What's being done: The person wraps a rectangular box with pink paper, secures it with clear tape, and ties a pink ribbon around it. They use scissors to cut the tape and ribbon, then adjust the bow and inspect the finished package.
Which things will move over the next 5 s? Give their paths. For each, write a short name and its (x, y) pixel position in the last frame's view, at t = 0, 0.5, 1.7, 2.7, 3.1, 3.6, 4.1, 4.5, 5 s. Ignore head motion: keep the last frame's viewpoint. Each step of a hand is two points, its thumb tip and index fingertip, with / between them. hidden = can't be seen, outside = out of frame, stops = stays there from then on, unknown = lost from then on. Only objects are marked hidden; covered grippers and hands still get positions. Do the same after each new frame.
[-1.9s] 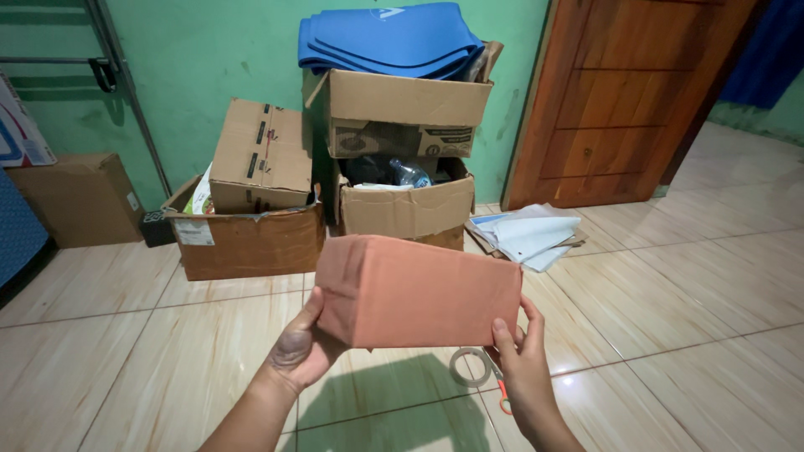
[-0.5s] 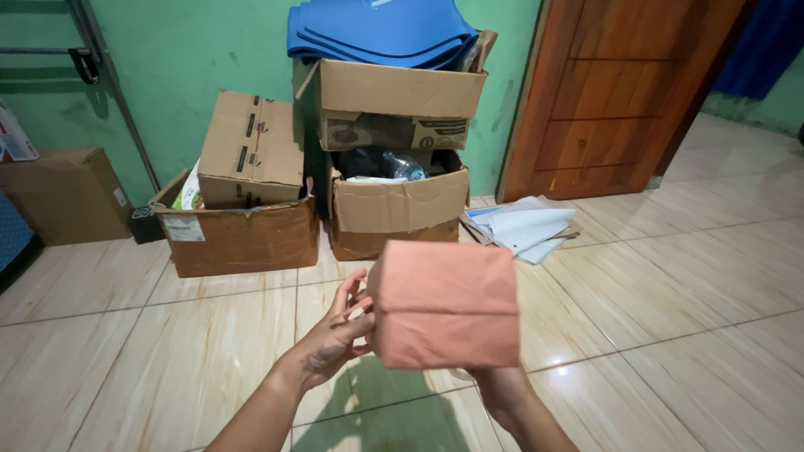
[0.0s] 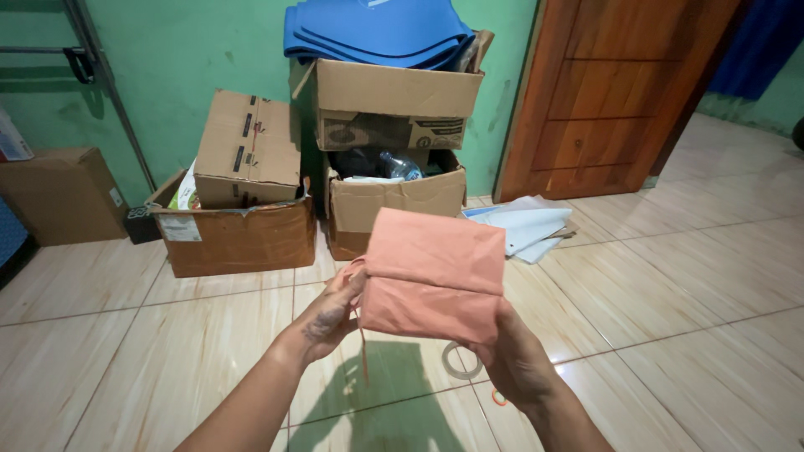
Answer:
pink wrapped gift box: (433, 277) (412, 257) (411, 252) (418, 269) (419, 267) (415, 277) (411, 278) (421, 278) (421, 281)
left hand: (366, 267)/(375, 258) (290, 271)/(340, 277) (303, 258)/(314, 244) (305, 273)/(317, 246) (312, 305)/(319, 251) (309, 279)/(318, 259) (300, 268)/(310, 249) (305, 265)/(320, 250) (310, 272)/(336, 262)
right hand: (507, 299)/(464, 277) (474, 258)/(467, 242) (500, 274)/(480, 269) (515, 290)/(499, 268) (511, 302)/(505, 265) (515, 302)/(510, 263) (511, 297)/(508, 271) (525, 293)/(519, 284) (521, 292)/(514, 269)

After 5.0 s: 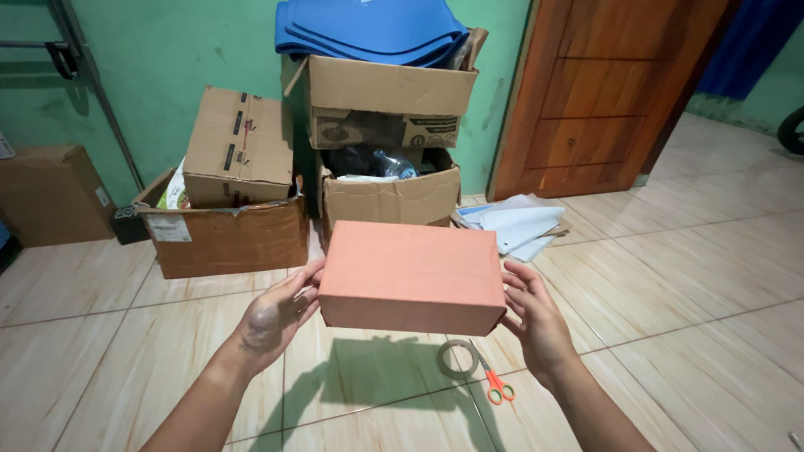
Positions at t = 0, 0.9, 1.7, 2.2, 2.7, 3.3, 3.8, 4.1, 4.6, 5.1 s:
pink wrapped gift box: (412, 276) (421, 275) (400, 288) (392, 326) (383, 338) (400, 332) stops
roll of clear tape: (459, 359) (459, 359) (459, 359) (459, 359) (459, 359) (478, 329) (380, 318) (379, 329) stops
left hand: (302, 269)/(328, 259) (310, 274)/(332, 282) (338, 300)/(339, 295) (345, 336)/(335, 328) (340, 351)/(328, 348) (346, 359)/(337, 353) (364, 351)/(347, 341) (364, 352)/(346, 339) (363, 354)/(346, 344) (360, 353)/(352, 326)
right hand: (512, 288)/(505, 266) (518, 292)/(505, 281) (485, 300)/(470, 296) (452, 339)/(454, 339) (458, 353)/(456, 342) (466, 342)/(471, 339) (379, 339)/(382, 335) (406, 337)/(405, 328) (481, 383)/(506, 373) (478, 372)/(499, 379)

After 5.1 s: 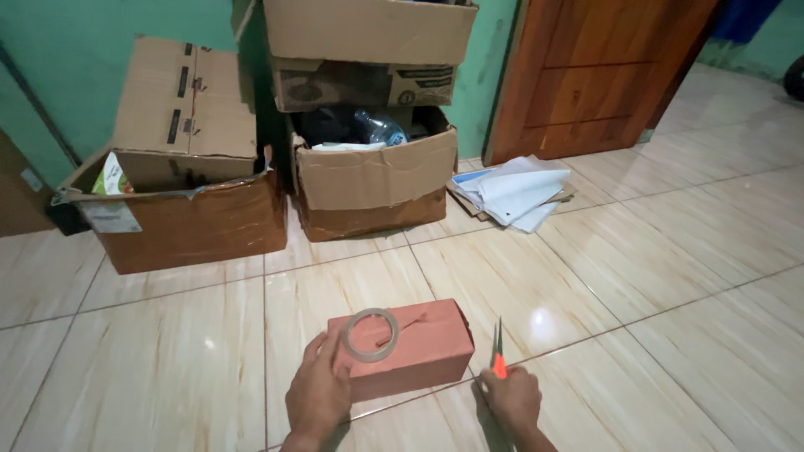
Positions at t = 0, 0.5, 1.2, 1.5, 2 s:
orange-handled scissors: (499, 360) (428, 330) (422, 338) (421, 333) (420, 330)
left hand: (345, 364)/(334, 330) (348, 369)/(350, 348) (356, 369)/(367, 356) stops
right hand: (483, 369)/(506, 373) (422, 351)/(444, 330) (410, 365)/(425, 339) (415, 368)/(419, 345) (410, 352)/(408, 324)

